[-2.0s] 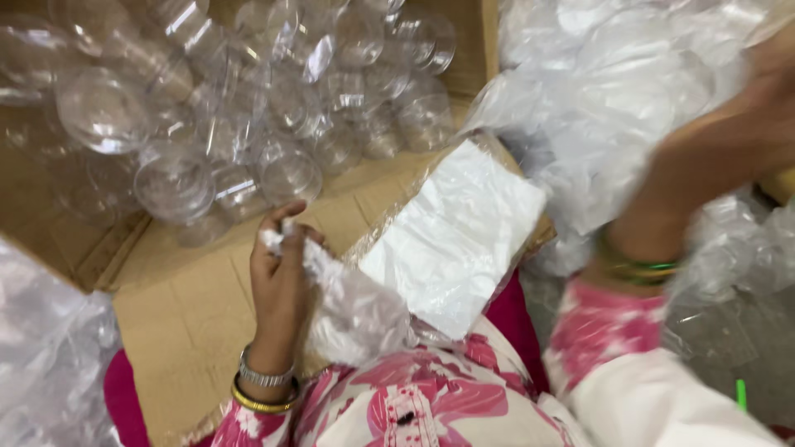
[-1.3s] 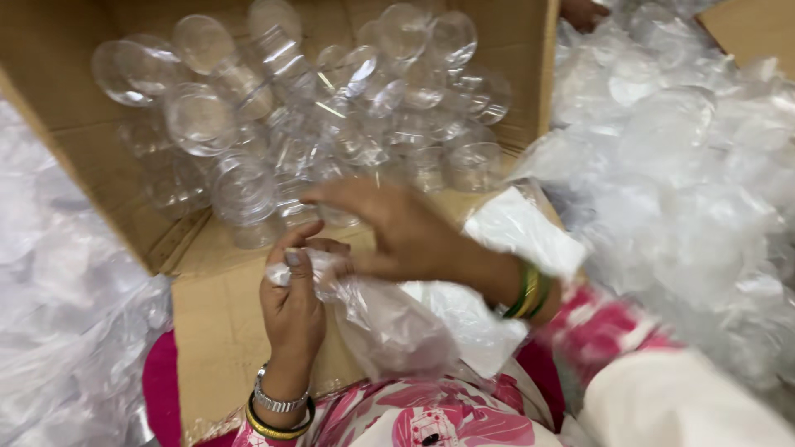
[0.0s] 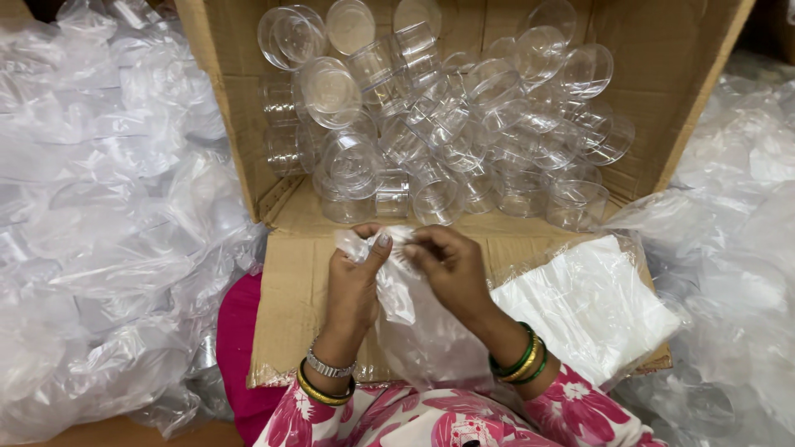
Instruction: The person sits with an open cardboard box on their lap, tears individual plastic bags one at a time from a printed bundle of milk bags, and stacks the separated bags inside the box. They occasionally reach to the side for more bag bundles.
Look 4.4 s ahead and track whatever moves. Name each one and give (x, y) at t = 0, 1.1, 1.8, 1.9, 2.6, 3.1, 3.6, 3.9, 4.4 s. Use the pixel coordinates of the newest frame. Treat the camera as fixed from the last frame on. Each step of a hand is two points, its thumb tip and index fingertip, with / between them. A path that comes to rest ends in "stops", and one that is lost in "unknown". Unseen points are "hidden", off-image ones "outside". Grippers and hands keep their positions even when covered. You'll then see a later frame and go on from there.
bunch of thin clear plastic bags: (416, 310) (444, 324) (439, 339) (442, 344) (452, 354) (471, 342) (457, 324) (447, 312) (449, 311)
thin clear plastic bag: hidden hidden (460, 242) (446, 252) (532, 336) hidden hidden hidden hidden
clear plastic jar: (436, 199) (436, 199) (429, 200) (435, 210) (535, 334) hidden hidden hidden hidden
left hand: (383, 241)/(379, 233) (399, 243)/(408, 259) (409, 228)/(415, 246) (410, 228)/(418, 242) (467, 259)/(473, 261) (453, 262)/(451, 235) (442, 248)/(448, 226) (444, 270)/(427, 228) (430, 257)/(421, 251)
right hand: (412, 251)/(414, 242) (475, 240)/(471, 257) (452, 195)/(445, 181) (459, 199)/(453, 187) (538, 303)/(532, 287) outside (463, 271)/(460, 260) (471, 260)/(465, 247) (475, 252)/(474, 243)

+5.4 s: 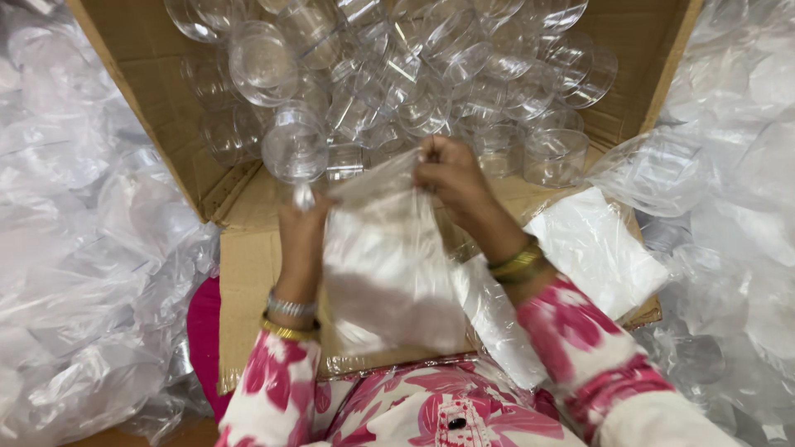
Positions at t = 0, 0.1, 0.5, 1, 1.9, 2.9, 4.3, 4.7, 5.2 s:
bunch of thin clear plastic bags: hidden hidden hidden hidden hidden hidden (368, 305) (395, 295) (369, 307)
thin clear plastic bag: (388, 261) (381, 248) (376, 254) (358, 249) (364, 244) (391, 265) (734, 221) hidden hidden
clear plastic jar: (345, 161) (345, 161) hidden hidden (347, 186) (388, 224) (733, 241) hidden hidden
left hand: (332, 196)/(330, 195) (332, 181)/(321, 179) (315, 194)/(282, 194) (293, 198)/(275, 182) (312, 200)/(309, 187) (340, 190)/(355, 190) (389, 223)/(389, 212) (395, 234)/(388, 209) (335, 230)/(334, 226)
right hand: (417, 166)/(424, 158) (401, 165)/(409, 153) (389, 191)/(387, 170) (375, 175)/(366, 163) (374, 159)/(370, 155) (421, 186)/(410, 178) outside (683, 204)/(681, 191) (404, 225)/(400, 211)

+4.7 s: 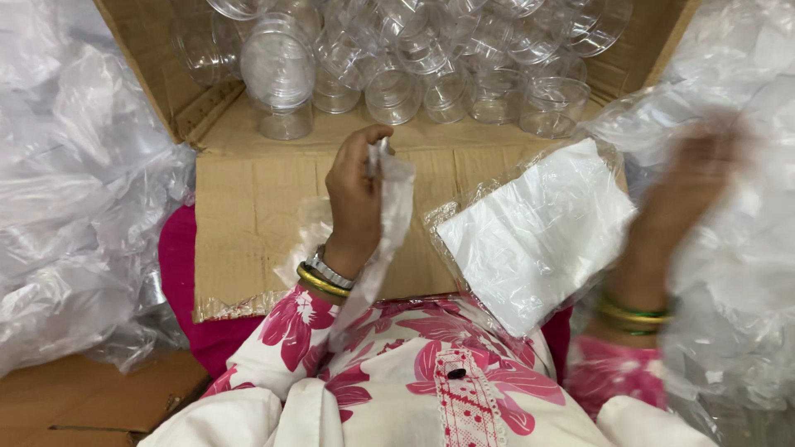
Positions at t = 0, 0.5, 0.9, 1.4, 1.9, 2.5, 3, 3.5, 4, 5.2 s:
bunch of thin clear plastic bags: (388, 223) (359, 236) hidden hidden hidden (393, 257) (415, 228) (413, 228) (403, 220) (395, 205)
thin clear plastic bag: hidden hidden (354, 225) (337, 159) (337, 196) (483, 244) hidden hidden hidden hidden
clear plastic jar: (278, 65) (278, 65) (278, 65) (263, 57) (300, 118) (489, 256) hidden hidden hidden hidden
left hand: (391, 161)/(386, 132) (328, 152)/(327, 149) (294, 140)/(312, 147) (267, 115)/(280, 117) (257, 117)/(290, 114) (405, 164)/(410, 157) (395, 171)/(393, 135) (392, 160)/(384, 120) (368, 146)/(364, 134) (365, 117)/(371, 124)
right hand: (676, 153)/(676, 140) (400, 155)/(397, 139) (384, 84)/(379, 103) (280, 21)/outside (334, 107)/(325, 101) (567, 174)/(545, 170) (764, 161)/outside (715, 173)/(766, 166) (421, 161)/(418, 164) (424, 113)/(408, 109)

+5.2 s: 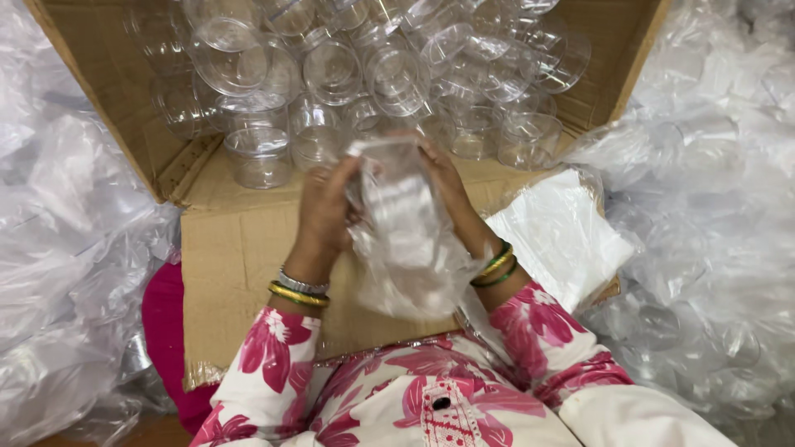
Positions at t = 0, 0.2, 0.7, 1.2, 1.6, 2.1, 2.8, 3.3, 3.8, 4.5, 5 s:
bunch of thin clear plastic bags: (391, 251) (389, 248) (391, 209) (393, 210) (390, 213) (392, 209) (397, 206) (443, 264) (419, 259) (457, 248) (464, 154)
thin clear plastic bag: (407, 230) (461, 258) hidden hidden hidden hidden hidden hidden hidden hidden hidden
clear plastic jar: (397, 192) (461, 265) hidden hidden hidden hidden hidden hidden hidden hidden hidden
left hand: (354, 164)/(360, 170) (397, 184)/(398, 178) (375, 197)/(370, 195) (376, 195)/(369, 195) (368, 204)/(368, 195) (372, 202)/(369, 194) (364, 196)/(360, 173) (414, 201)/(409, 147) (388, 214)/(374, 175) (430, 161)/(445, 182) (440, 92)/(437, 83)
right hand: (411, 156)/(396, 153) (519, 188)/(509, 191) (682, 325)/(750, 336) (660, 259)/(744, 286) (662, 167)/(729, 171) (710, 172)/(725, 151) (659, 169)/(664, 164) (467, 227)/(457, 207) (448, 203)/(456, 185) (504, 168)/(493, 184) (490, 100)/(487, 95)

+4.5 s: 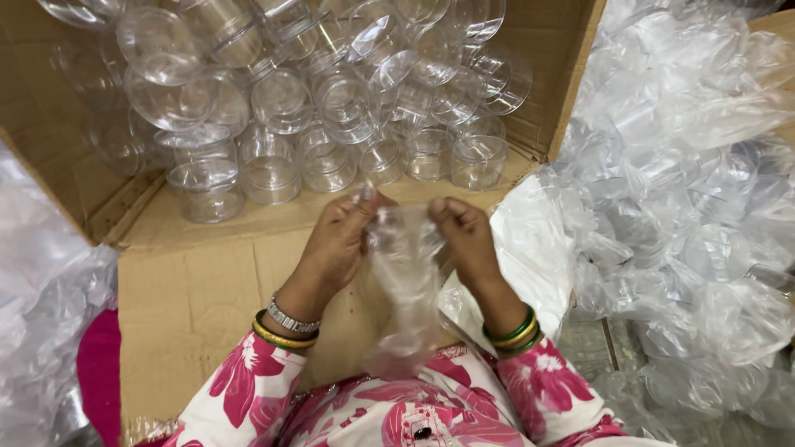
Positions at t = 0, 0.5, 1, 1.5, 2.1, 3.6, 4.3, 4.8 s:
flat packet of white plastic bags: (528, 261) (528, 261) (528, 261) (528, 261) (528, 261) (358, 288) (361, 291) (362, 293)
bunch of thin clear plastic bags: (404, 279) (416, 180) (423, 215) (452, 330) hidden hidden hidden hidden
clear plastic jar: hidden (414, 118) (431, 173) (473, 355) hidden hidden hidden hidden
left hand: (370, 194)/(387, 214) (387, 121)/(383, 112) (394, 170)/(398, 156) (391, 222)/(387, 239) (364, 254)/(340, 218) (353, 291)/(324, 246) (358, 301)/(333, 248) (352, 299)/(331, 249)
right hand: (446, 197)/(437, 212) (438, 127)/(434, 122) (456, 169)/(446, 165) (497, 262)/(486, 263) (638, 211)/(683, 186) (446, 281)/(452, 264) (401, 250)/(391, 230) (391, 234)/(393, 233)

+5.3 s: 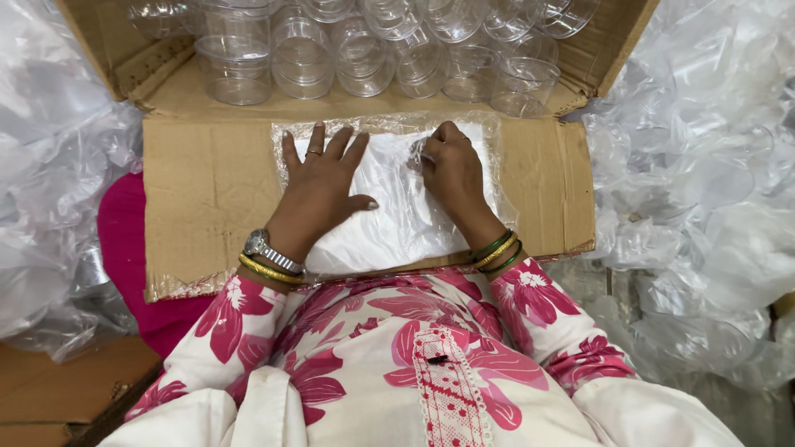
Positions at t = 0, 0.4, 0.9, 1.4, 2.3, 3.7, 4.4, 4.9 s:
flat packet of white plastic bags: (391, 196) (380, 211) (348, 210) (362, 207) stops
sheaf of white plastic bags: hidden hidden (526, 155) (396, 160) (365, 205) (375, 194) (160, 235) (215, 233)
crumpled packet of white plastic bags: hidden hidden hidden hidden hidden (227, 55) (218, 44) (211, 47)
left hand: (379, 206)/(365, 132) (447, 241)/(433, 139) (394, 237)/(382, 158) (362, 147)/(359, 99) (374, 148)/(384, 139) (368, 156)/(369, 144) (143, 173)/(155, 172) (206, 170)/(200, 179)
right hand: (423, 160)/(424, 156) (430, 186)/(430, 171) (620, 136)/(618, 141) (473, 179)/(475, 176) (417, 191)/(421, 189) (390, 201)/(378, 196) (278, 74)/(302, 44) (277, 70)/(283, 57)

